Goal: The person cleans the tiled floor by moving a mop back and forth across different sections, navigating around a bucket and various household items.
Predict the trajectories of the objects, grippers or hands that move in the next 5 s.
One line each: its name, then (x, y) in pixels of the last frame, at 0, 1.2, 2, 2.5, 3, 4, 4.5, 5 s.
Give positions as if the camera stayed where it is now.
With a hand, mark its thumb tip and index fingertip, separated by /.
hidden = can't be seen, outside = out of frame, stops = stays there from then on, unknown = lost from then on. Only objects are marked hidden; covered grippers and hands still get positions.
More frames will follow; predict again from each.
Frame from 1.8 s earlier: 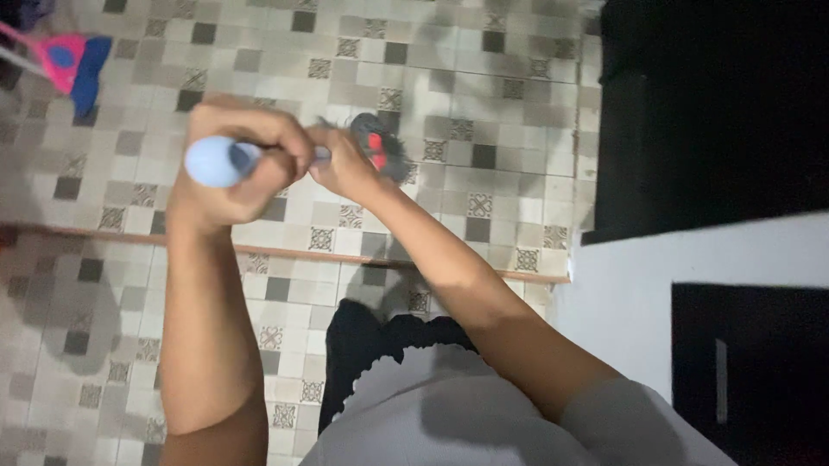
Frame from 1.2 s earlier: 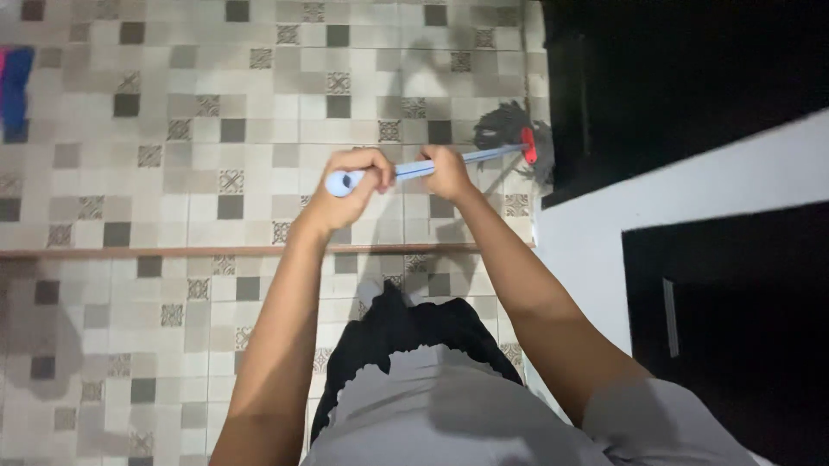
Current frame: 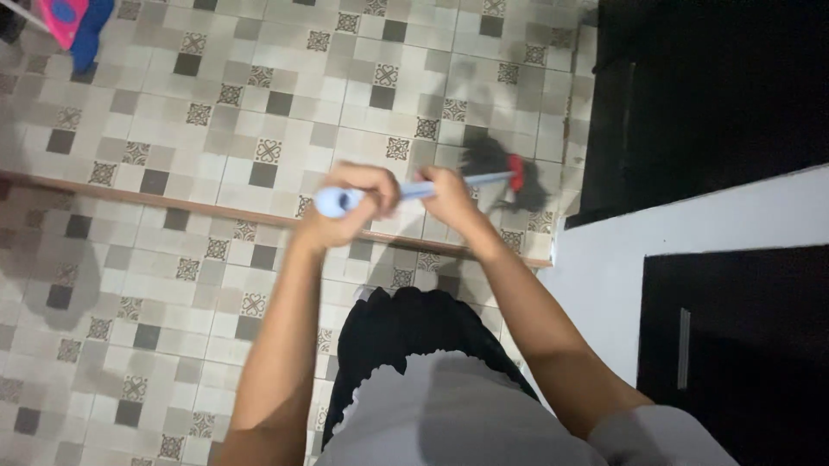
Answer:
string mop with light blue handle: (434, 188) (209, 242) (206, 265) (139, 279) (403, 274) outside outside outside
left hand: (378, 201)/(381, 212) (73, 282)/(94, 292) (23, 281)/(47, 290) outside (292, 277)/(295, 287) outside outside outside
right hand: (417, 181)/(419, 178) (231, 228)/(231, 210) (235, 246)/(230, 227) (185, 255)/(186, 247) (375, 264)/(382, 254) (202, 3)/(214, 9) outside outside

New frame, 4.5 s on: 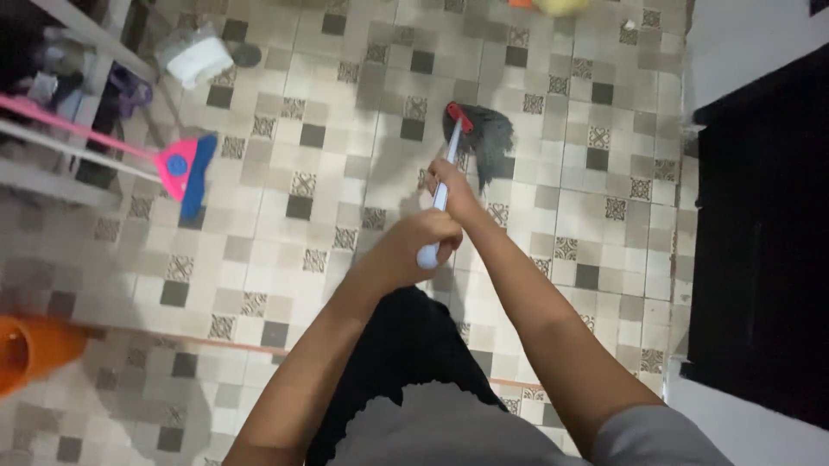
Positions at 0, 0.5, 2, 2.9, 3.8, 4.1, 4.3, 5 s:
string mop with light blue handle: (443, 185) (406, 83) outside outside outside outside outside outside
left hand: (449, 247)/(449, 243) (400, 93)/(408, 83) outside outside outside outside outside outside
right hand: (435, 165)/(432, 176) (408, 90)/(407, 102) outside outside outside outside outside outside

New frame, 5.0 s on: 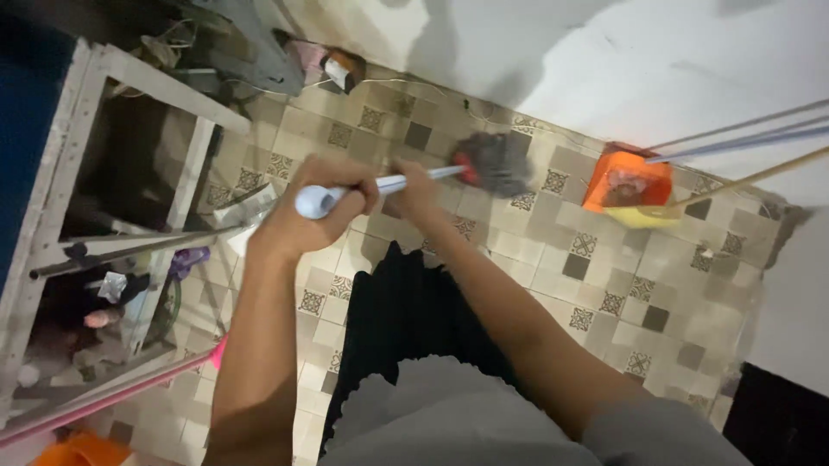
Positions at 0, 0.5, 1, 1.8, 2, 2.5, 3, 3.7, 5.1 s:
string mop with light blue handle: (404, 180) (375, 195) (521, 272) (314, 228) (329, 252) (457, 299) (293, 283) (420, 316) (436, 439)
left hand: (361, 203)/(364, 207) (394, 258)/(404, 250) (514, 309)/(517, 299) (292, 295)/(302, 285) (292, 298)/(292, 290) (413, 335)/(416, 323) (249, 347)/(249, 353) (372, 351)/(375, 352) outside
right hand: (392, 183)/(393, 177) (358, 205)/(354, 191) (497, 255)/(502, 251) (304, 236)/(307, 222) (322, 238)/(323, 227) (450, 280)/(453, 276) (288, 260)/(290, 251) (418, 296)/(417, 288) (427, 399)/(431, 389)

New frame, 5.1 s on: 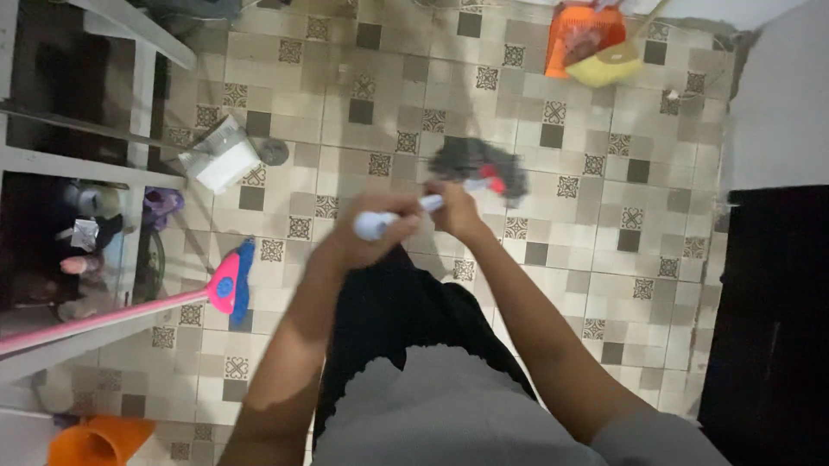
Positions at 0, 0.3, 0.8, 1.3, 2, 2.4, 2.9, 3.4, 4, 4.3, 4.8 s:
string mop with light blue handle: (435, 201) (444, 220) (234, 256) (366, 273) (231, 306) (217, 343) (432, 333) (309, 346) (340, 373) (428, 378) (267, 442)
left hand: (415, 223)/(416, 220) (409, 250)/(410, 250) (222, 307)/(219, 310) (315, 321)/(318, 319) (144, 388)/(156, 390) (177, 419)/(185, 403) (388, 388)/(398, 386) (256, 453)/(269, 447) outside (390, 448)/(397, 446) outside
right hand: (424, 206)/(426, 196) (434, 228)/(438, 217) (234, 264)/(242, 250) (368, 263)/(369, 255) (242, 284)/(241, 278) (223, 319)/(218, 308) (422, 313)/(428, 308) (307, 317)/(312, 317) (338, 339)/(343, 331) (420, 360)/(427, 348) (284, 393)/(283, 377)

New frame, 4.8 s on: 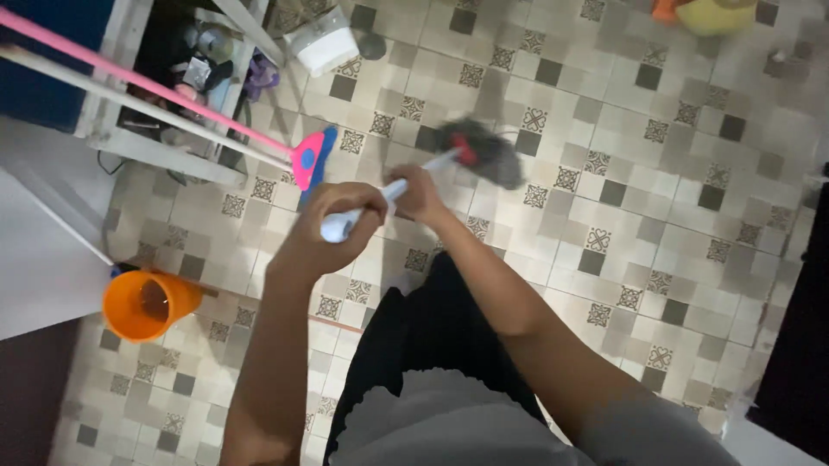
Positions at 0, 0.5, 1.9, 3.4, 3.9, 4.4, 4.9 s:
string mop with light blue handle: (402, 185) (382, 205) (383, 265) (297, 397) (356, 454) (465, 450) outside
left hand: (372, 218)/(375, 217) (373, 253)/(375, 248) (377, 328)/(380, 322) outside outside outside outside
right hand: (392, 196)/(394, 180) (364, 208)/(365, 194) (363, 260)/(368, 240) (291, 349)/(299, 345) (342, 406)/(350, 385) (456, 397)/(460, 396) (376, 410)/(384, 402)

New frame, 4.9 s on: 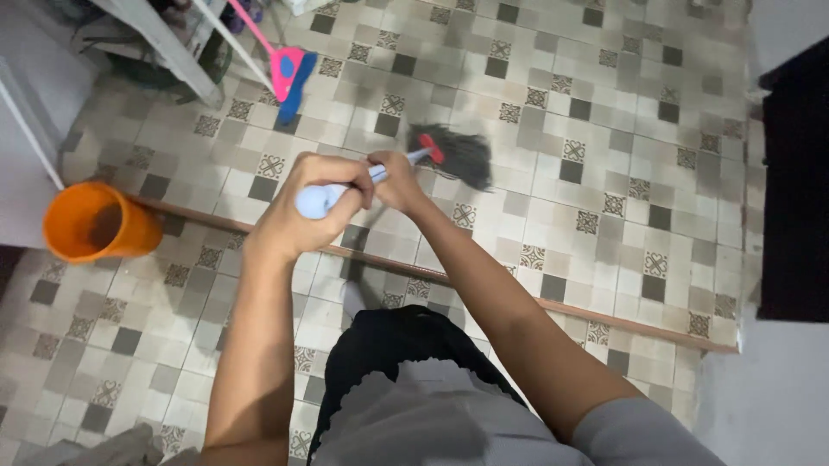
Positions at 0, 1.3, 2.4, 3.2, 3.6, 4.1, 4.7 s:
string mop with light blue handle: (381, 172) (289, 210) (402, 271) (245, 215) (363, 241) (246, 234) (224, 301)
left hand: (356, 197)/(363, 199) (187, 239)/(202, 238) (331, 308)/(337, 309) (177, 256)/(182, 254) (285, 254)/(301, 258) (87, 251)/(113, 255) (90, 363)/(120, 357)
right hand: (360, 172)/(370, 172) (298, 212)/(298, 204) (404, 256)/(412, 264) (245, 204)/(254, 202) (377, 237)/(370, 224) (262, 223)/(258, 211) (244, 277)/(240, 265)

